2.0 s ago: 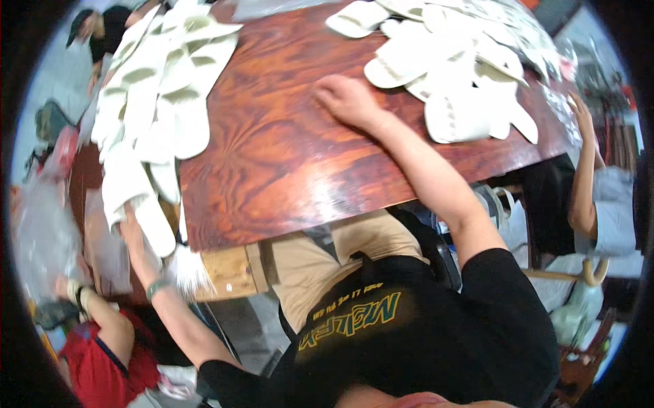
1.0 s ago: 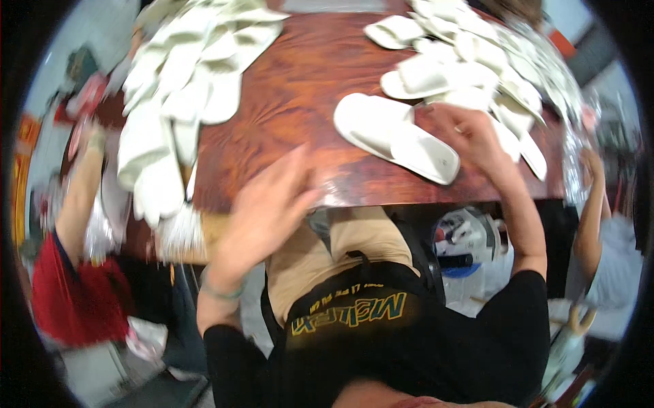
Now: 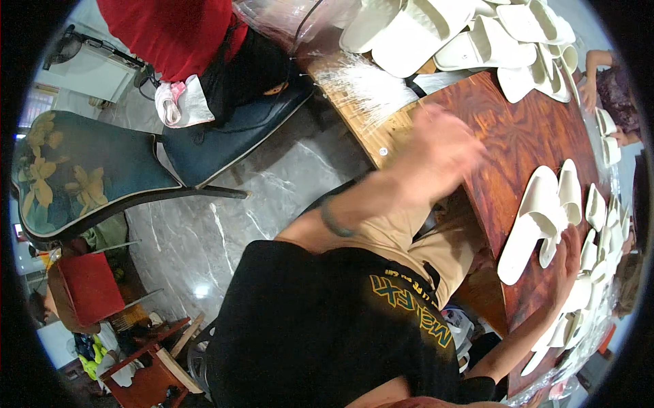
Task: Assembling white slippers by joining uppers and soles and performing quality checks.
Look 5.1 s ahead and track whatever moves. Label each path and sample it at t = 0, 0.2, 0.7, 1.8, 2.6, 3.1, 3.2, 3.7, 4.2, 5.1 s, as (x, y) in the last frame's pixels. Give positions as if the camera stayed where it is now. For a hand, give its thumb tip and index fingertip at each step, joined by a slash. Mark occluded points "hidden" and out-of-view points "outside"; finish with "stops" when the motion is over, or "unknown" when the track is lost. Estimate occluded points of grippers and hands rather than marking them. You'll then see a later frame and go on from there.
white slide slipper: (531, 222) (531, 222) (531, 222) (531, 222) (531, 222) (531, 222) (531, 222) (531, 222) (519, 218) (530, 193)
white slide slipper: (567, 207) (567, 207) (567, 207) (567, 207) (567, 207) (567, 207) (567, 207) (567, 207) (558, 213) (549, 236)
thin white plastic tie: hidden hidden hidden (220, 90) hidden hidden hidden hidden hidden (520, 272)
left hand: (475, 163)/(478, 151) (345, 75)/(344, 70) (340, 62)/(331, 58) (101, 150)/(105, 137) (335, 120)/(346, 112) (294, 137)/(313, 157) (308, 160)/(328, 181) (485, 268)/(477, 269) (531, 194)/(560, 175) (505, 251)/(507, 250)
right hand: (566, 243)/(571, 227) (564, 256)/(567, 246) (561, 256)/(562, 247) (493, 245)/(495, 234) (452, 226)/(450, 218) (431, 228)/(430, 219) (435, 235)/(434, 226) (488, 312)/(504, 290) (576, 215)/(586, 207) (530, 290)/(537, 282)

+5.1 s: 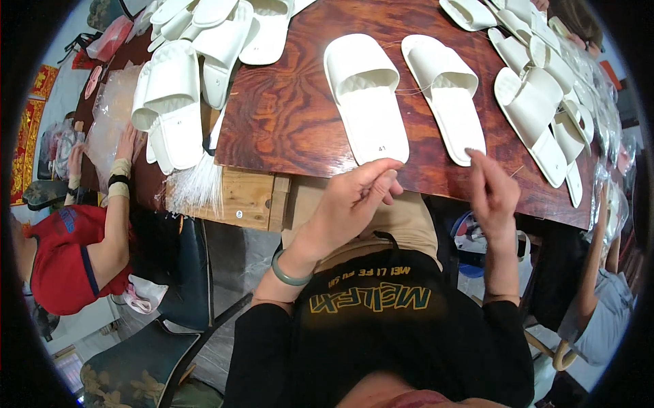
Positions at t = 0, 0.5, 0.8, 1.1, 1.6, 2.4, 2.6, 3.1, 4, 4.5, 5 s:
white slide slipper: (367, 99) (367, 99) (367, 99) (367, 99) (367, 99) (367, 99) (370, 101) (381, 111) stops
thin white plastic tie: (434, 171) (426, 169) (425, 148) (411, 120) (400, 100) (401, 103) (399, 100) (405, 70) (413, 26) (439, 38) (432, 24)
left hand: (390, 178)/(400, 169) (371, 163)/(378, 148) (368, 165)/(374, 149) (330, 117)/(338, 111) (360, 26)/(352, 38) (356, 35)/(359, 34) (358, 33)/(362, 32) (384, 36)/(382, 38) (413, 29)/(413, 36) (435, 40)/(435, 45) (436, 29)/(436, 32)
right hand: (474, 165)/(473, 151) (450, 198)/(449, 186) (456, 182)/(454, 176) (430, 142)/(431, 145) (406, 112)/(411, 123) (417, 126)/(423, 119) (412, 119)/(418, 117) (481, 160)/(479, 144) (445, 105)/(439, 88) (447, 93)/(439, 83) (451, 97)/(442, 82)

